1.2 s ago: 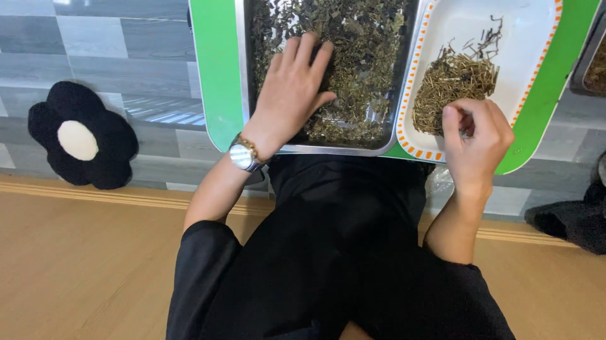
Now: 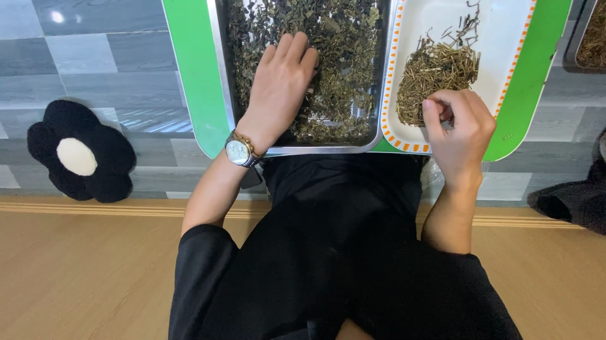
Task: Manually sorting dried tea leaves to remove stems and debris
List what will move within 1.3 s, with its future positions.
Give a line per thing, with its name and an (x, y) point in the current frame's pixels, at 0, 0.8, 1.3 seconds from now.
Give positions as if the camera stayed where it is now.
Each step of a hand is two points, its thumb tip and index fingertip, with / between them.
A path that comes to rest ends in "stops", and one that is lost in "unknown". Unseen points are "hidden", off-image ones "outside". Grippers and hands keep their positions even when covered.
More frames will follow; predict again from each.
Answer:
left hand: (302, 63)/(304, 66) (344, 111)/(341, 112) (378, 132)/(370, 127)
right hand: (432, 98)/(430, 106) (381, 119)/(387, 116) (380, 123)/(384, 133)

